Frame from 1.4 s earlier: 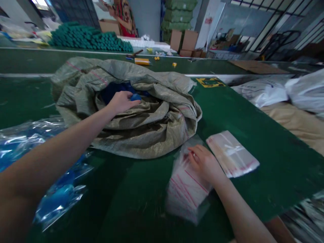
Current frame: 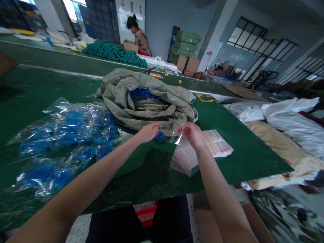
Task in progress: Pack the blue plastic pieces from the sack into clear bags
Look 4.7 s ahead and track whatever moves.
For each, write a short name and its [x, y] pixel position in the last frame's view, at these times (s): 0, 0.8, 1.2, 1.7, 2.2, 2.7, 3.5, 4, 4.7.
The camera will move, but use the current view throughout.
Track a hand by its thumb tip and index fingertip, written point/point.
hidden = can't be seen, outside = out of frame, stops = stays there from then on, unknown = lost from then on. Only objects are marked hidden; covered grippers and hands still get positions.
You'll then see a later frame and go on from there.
small clear plastic bag: [172, 134] [163, 133] [165, 129] [165, 128] [164, 129] [164, 128] [167, 127] [165, 127] [159, 109]
left hand: [157, 128]/[162, 131] [161, 130]/[158, 130] [164, 126]/[161, 125] [166, 127]/[165, 125] [165, 122]/[167, 124] [164, 123]/[165, 128] [162, 125]/[160, 124] [160, 124]/[159, 125] [155, 112]/[153, 116]
right hand: [185, 125]/[185, 126] [167, 124]/[167, 127] [168, 125]/[167, 125] [168, 123]/[167, 125] [164, 127]/[166, 126] [167, 127]/[166, 127] [166, 125]/[168, 124] [169, 126]/[168, 124] [163, 111]/[161, 113]

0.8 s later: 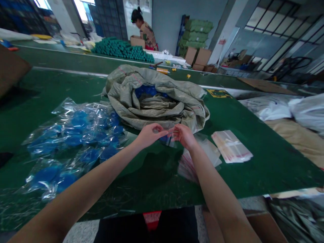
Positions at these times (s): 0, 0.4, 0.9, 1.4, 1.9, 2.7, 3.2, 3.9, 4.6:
small clear plastic bag: [170, 136] [171, 131] [172, 130] [170, 131] [170, 130] [174, 128] [172, 128] [165, 109] [165, 107]
left hand: [168, 133]/[164, 132] [171, 128]/[168, 126] [173, 129]/[171, 126] [172, 123]/[174, 125] [170, 124]/[172, 129] [168, 127]/[166, 125] [167, 126]/[165, 127] [161, 112]/[159, 117] [162, 113]/[158, 119]
right hand: [174, 125]/[174, 128] [175, 127]/[174, 127] [175, 125]/[174, 126] [170, 129]/[173, 127] [174, 129]/[173, 128] [173, 126]/[176, 125] [176, 127]/[176, 126] [169, 111]/[167, 114] [171, 110]/[168, 107]

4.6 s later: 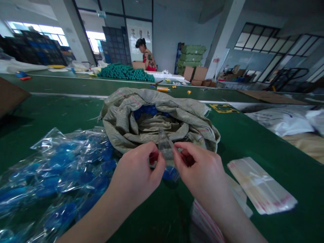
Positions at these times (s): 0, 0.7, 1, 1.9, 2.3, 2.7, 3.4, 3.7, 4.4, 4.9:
round blue plastic piece: [171, 173] [171, 173] [171, 173] [174, 169] [166, 153] [165, 155] [167, 149] [166, 152] [171, 152] [167, 154]
small clear plastic bag: [166, 146] [166, 145] [162, 147] [163, 154] [158, 146] [157, 147] [157, 146] [154, 149] [165, 152] [165, 157]
left hand: [162, 156]/[157, 165] [162, 158]/[157, 166] [155, 148]/[152, 153] [160, 153]/[157, 154] [158, 152]/[155, 154] [155, 146]/[154, 152] [159, 152]/[158, 157] [160, 153]/[159, 158] [163, 152]/[162, 159] [161, 149]/[158, 160]
right hand: [175, 152]/[171, 148] [180, 153]/[174, 148] [168, 148]/[167, 145] [172, 177]/[177, 169] [166, 157]/[171, 153] [162, 160]/[168, 151] [166, 160]/[169, 148] [166, 161]/[169, 151] [167, 160]/[171, 148] [171, 152]/[167, 149]

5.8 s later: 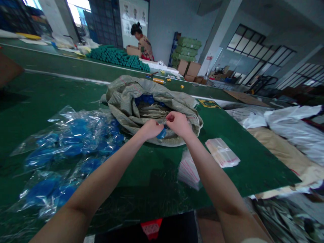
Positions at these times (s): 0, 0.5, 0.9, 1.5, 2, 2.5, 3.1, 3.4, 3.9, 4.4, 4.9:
round blue plastic piece: [161, 134] [157, 139] [155, 141] [152, 138] [163, 129] [164, 128] [164, 138] stops
small clear plastic bag: [162, 132] [157, 139] [155, 141] [151, 138] [161, 127] [163, 127] [163, 135] [166, 138] stops
left hand: [161, 126]/[159, 133] [160, 128]/[159, 134] [158, 131]/[155, 127] [152, 126]/[152, 128] [157, 118]/[155, 120] [158, 116]/[158, 119] [159, 122]/[157, 124] [172, 130]/[171, 130] [170, 130]/[170, 129] [171, 131]/[169, 132] [169, 130]/[169, 129]
right hand: [169, 121]/[166, 119] [167, 132]/[172, 134] [156, 138]/[161, 132] [158, 133]/[158, 135] [169, 124]/[167, 126] [172, 123]/[172, 125] [171, 129]/[170, 130] [172, 130]/[169, 131] stops

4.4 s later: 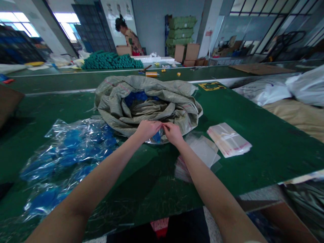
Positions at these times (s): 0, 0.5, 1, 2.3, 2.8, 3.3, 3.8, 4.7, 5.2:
round blue plastic piece: [156, 136] [157, 136] [157, 136] [163, 135] [165, 133] [158, 131] [156, 134] stops
small clear plastic bag: [156, 135] [157, 135] [157, 135] [163, 131] [164, 130] [158, 130] [155, 131] [156, 134] [156, 136]
left hand: [161, 126]/[160, 127] [159, 125]/[160, 124] [162, 126]/[163, 125] [129, 120]/[125, 123] [159, 126]/[159, 128] [152, 124]/[152, 126] [149, 128]/[149, 129] [150, 130]/[150, 127] [148, 133]/[149, 132]
right hand: [163, 126]/[159, 125] [163, 126]/[160, 126] [164, 126]/[161, 126] [170, 123]/[169, 124] [171, 121]/[172, 122] [161, 127]/[163, 125] [159, 132]/[161, 131] [160, 130]/[161, 130] [161, 132]/[161, 133]

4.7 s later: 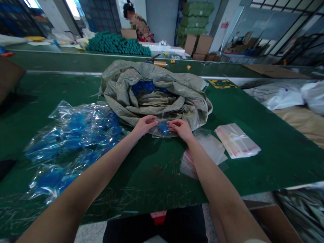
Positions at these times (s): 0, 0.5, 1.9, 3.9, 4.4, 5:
round blue plastic piece: [163, 128] [163, 129] [163, 132] [130, 138] stops
small clear plastic bag: [163, 128] [162, 130] [161, 134] [129, 139] stops
left hand: [159, 123]/[158, 120] [156, 125]/[157, 124] [157, 132]/[158, 131] unknown
right hand: [168, 124]/[170, 124] [170, 126]/[170, 127] [166, 133]/[166, 132] [194, 107]/[191, 110] [201, 106]/[193, 110] [214, 102]/[205, 111]

